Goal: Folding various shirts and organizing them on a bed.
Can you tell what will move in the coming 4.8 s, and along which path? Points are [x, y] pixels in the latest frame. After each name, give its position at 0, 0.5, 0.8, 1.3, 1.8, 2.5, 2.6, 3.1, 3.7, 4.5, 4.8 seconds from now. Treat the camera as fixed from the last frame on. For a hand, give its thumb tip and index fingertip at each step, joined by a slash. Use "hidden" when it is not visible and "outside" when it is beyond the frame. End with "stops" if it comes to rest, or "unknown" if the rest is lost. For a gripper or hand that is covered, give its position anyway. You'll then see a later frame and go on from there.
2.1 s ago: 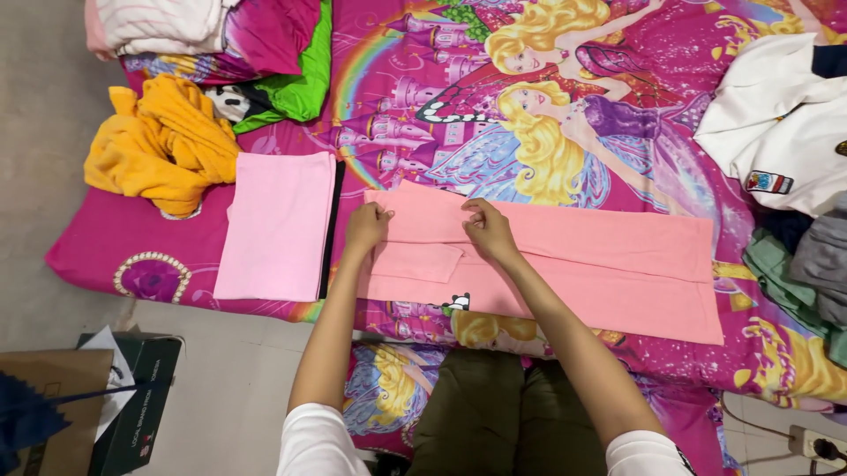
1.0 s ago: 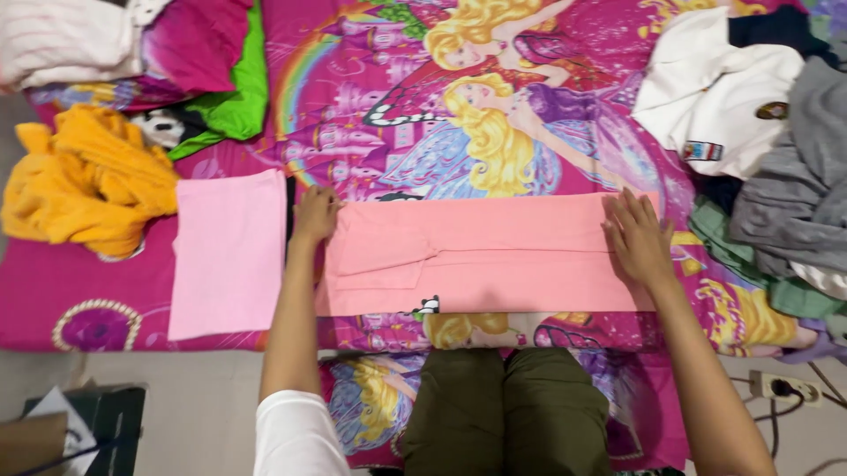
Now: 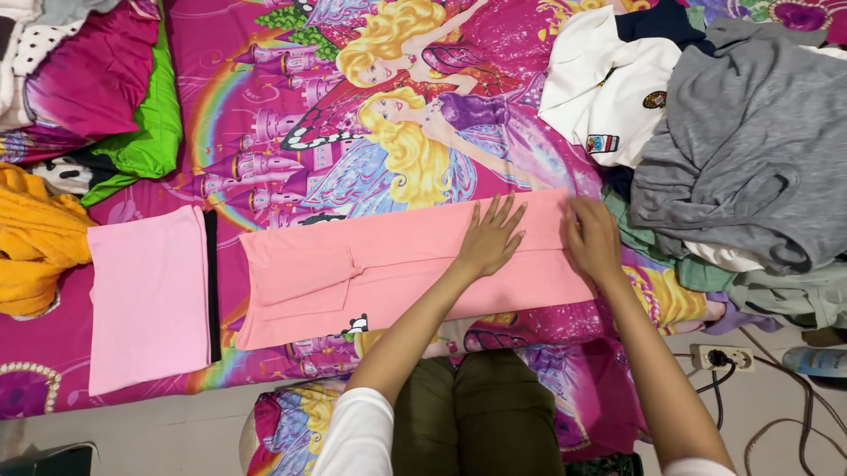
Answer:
salmon-pink panda T-shirt: [413, 268] [404, 269] [402, 272] [422, 268] [353, 259] [325, 263] [333, 260] [324, 265] [320, 276] [406, 242] [412, 251]
left hand: [523, 237]/[526, 204] [540, 222]/[533, 190] [544, 226]/[536, 196] [566, 224]/[556, 200] [333, 232]/[357, 222] [239, 250]/[258, 245] [255, 248]/[260, 248] [240, 248]/[232, 249] [367, 218]/[360, 209] [348, 297]/[355, 288] [363, 305]/[375, 285]
right hand: [565, 221]/[567, 207] [551, 198]/[564, 182] [550, 244]/[565, 223] [566, 235]/[572, 220] [301, 261]/[309, 211] [379, 207]/[380, 196] [385, 205]/[388, 197] [380, 210]/[382, 194] [395, 299]/[413, 264] [478, 317]/[469, 308] [466, 313]/[463, 292]

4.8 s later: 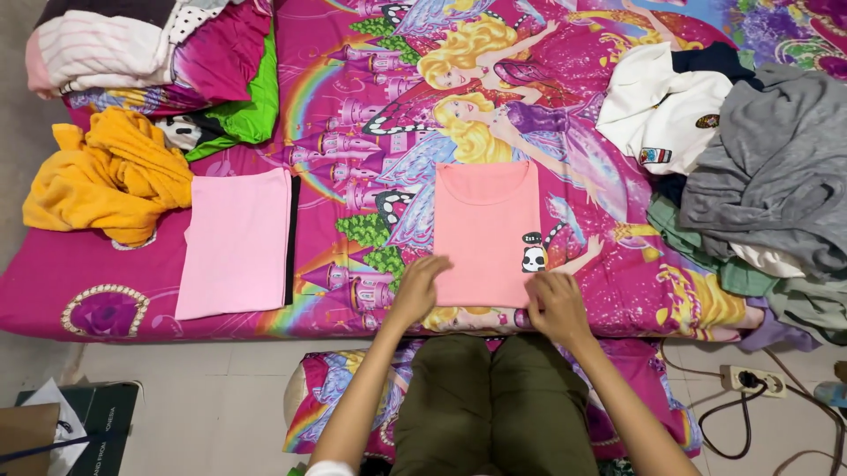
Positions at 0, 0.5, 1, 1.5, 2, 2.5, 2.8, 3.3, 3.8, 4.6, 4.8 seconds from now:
salmon-pink panda T-shirt: [487, 234] [487, 243] [489, 237] [489, 251] [468, 236] [263, 235] [221, 239] [231, 248] [235, 242] stops
left hand: [434, 278]/[448, 261] [477, 215]/[449, 193] [471, 323]/[453, 298] [481, 317]/[488, 313] [446, 301]/[430, 290] [246, 314]/[246, 315] [222, 316]/[224, 319] [222, 315]/[225, 317] [223, 316]/[227, 318] [289, 304]/[273, 314] [432, 271]/[424, 263]
right hand: [530, 297]/[530, 277] [489, 232]/[521, 203] [507, 248]/[522, 219] [484, 187]/[491, 174] [465, 172]/[466, 159] [274, 161]/[266, 150] [205, 169]/[194, 162] [226, 185]/[219, 165] [208, 257]/[193, 228] [429, 288]/[429, 267] [518, 264]/[524, 247]

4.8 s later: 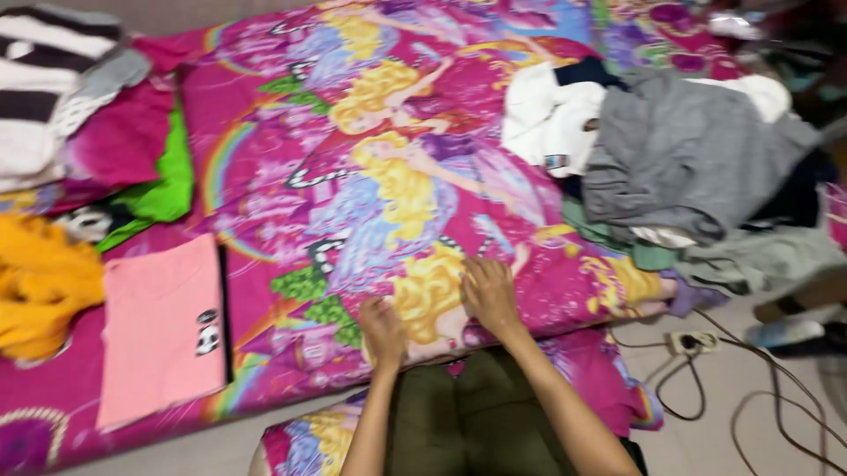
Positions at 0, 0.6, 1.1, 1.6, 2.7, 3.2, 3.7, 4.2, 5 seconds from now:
gray T-shirt: [688, 152] [692, 146] [699, 140] [776, 203] [451, 261] [426, 295] [327, 129] [407, 227] [413, 249]
left hand: [388, 306]/[379, 300] [590, 223]/[592, 197] [583, 180]/[574, 169] [537, 273]/[551, 252] [353, 327]/[366, 326] [200, 261]/[213, 256] [59, 142]/[90, 154] [289, 329]/[294, 344] [269, 269]/[266, 274]
right hand: [464, 280]/[465, 263] [699, 233]/[739, 206] [773, 205]/[789, 191] [837, 219]/outside [516, 328]/[513, 307] [591, 232]/[592, 223] [629, 115]/[621, 107] [547, 274]/[543, 270] [531, 245]/[522, 231]

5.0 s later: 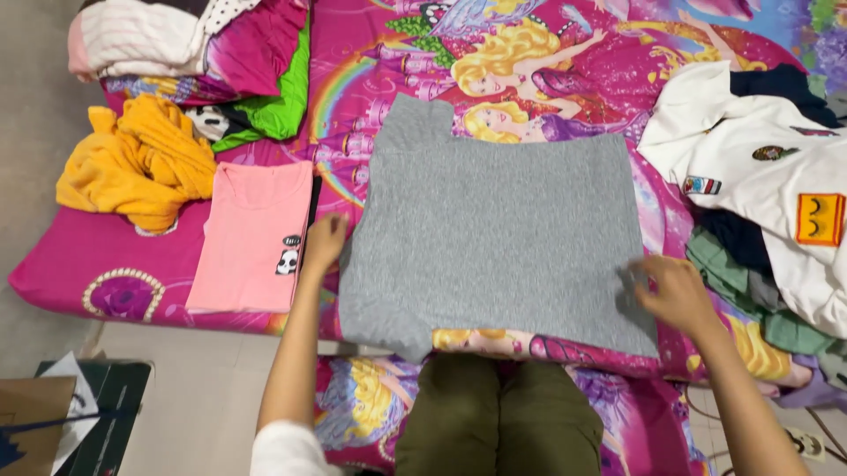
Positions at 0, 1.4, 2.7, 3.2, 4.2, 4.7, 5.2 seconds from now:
gray T-shirt: [492, 238] [495, 261] [496, 247] [496, 247] [498, 204] [493, 208] [486, 212]
left hand: [346, 216]/[341, 220] [369, 145]/[363, 150] [414, 274]/[409, 244] [368, 345]/[348, 324] [332, 193]/[347, 195] [342, 242]/[339, 245] [331, 263]/[324, 267]
right hand: [637, 284]/[631, 264] [605, 148]/[613, 141] [575, 292]/[599, 259] [610, 365]/[626, 327] [645, 241]/[650, 229] [624, 285]/[634, 249] [618, 299]/[624, 272]

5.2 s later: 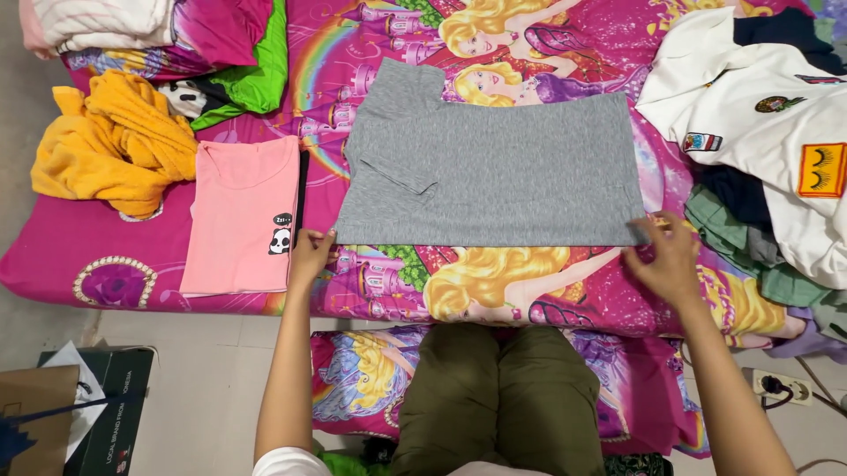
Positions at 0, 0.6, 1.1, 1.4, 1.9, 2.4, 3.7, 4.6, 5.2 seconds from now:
gray T-shirt: [490, 169] [497, 194] [504, 212] [506, 219] [508, 216] [508, 214] [504, 207] [493, 217] [498, 217]
left hand: [333, 231]/[326, 236] [335, 257]/[319, 250] [361, 237]/[348, 223] [369, 206]/[368, 186] [374, 196]/[375, 189] [378, 256]/[376, 234] [365, 211]/[364, 202] [354, 183]/[339, 183] [351, 139]/[350, 139]
right hand: [629, 250]/[635, 222] [662, 288]/[645, 259] [548, 262]/[543, 240] [429, 240]/[419, 226] [434, 203]/[432, 196] [434, 260]/[429, 246] [371, 258]/[366, 249] [589, 156]/[592, 127] [641, 147]/[641, 145]

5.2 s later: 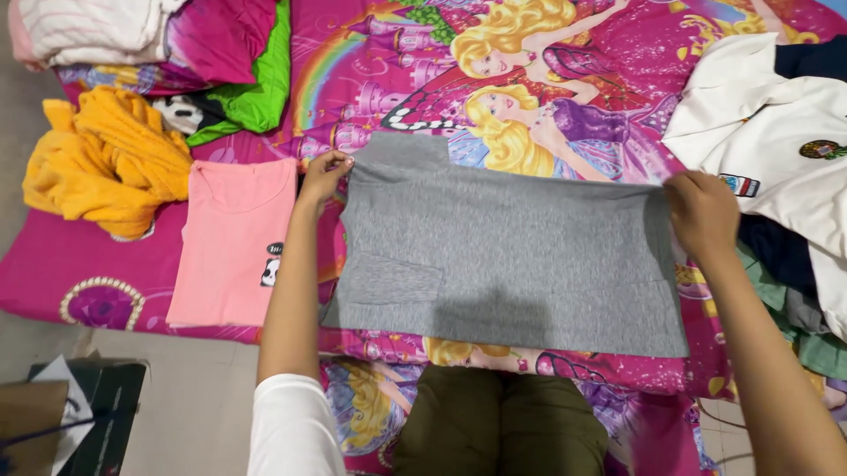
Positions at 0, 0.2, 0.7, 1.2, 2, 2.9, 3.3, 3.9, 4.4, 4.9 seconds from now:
gray T-shirt: [507, 258] [511, 274] [509, 279] [505, 274] [502, 275] [512, 267] [515, 270] [521, 279] stops
left hand: [352, 164]/[351, 163] [347, 205]/[347, 205] [356, 248]/[352, 249] [355, 207]/[346, 203] [511, 263]/[530, 236] [423, 195]/[418, 179] [381, 190]/[364, 183] [362, 269]/[357, 267] [378, 249]/[371, 238] [378, 271]/[385, 239]
right hand: [668, 193]/[669, 191] [684, 249]/[678, 244] [681, 290]/[672, 277] [678, 240]/[677, 226] [663, 290]/[664, 273] [549, 232]/[555, 206] [437, 198]/[442, 183] [445, 270]/[442, 262] [454, 255]/[451, 245] [452, 267]/[452, 242]

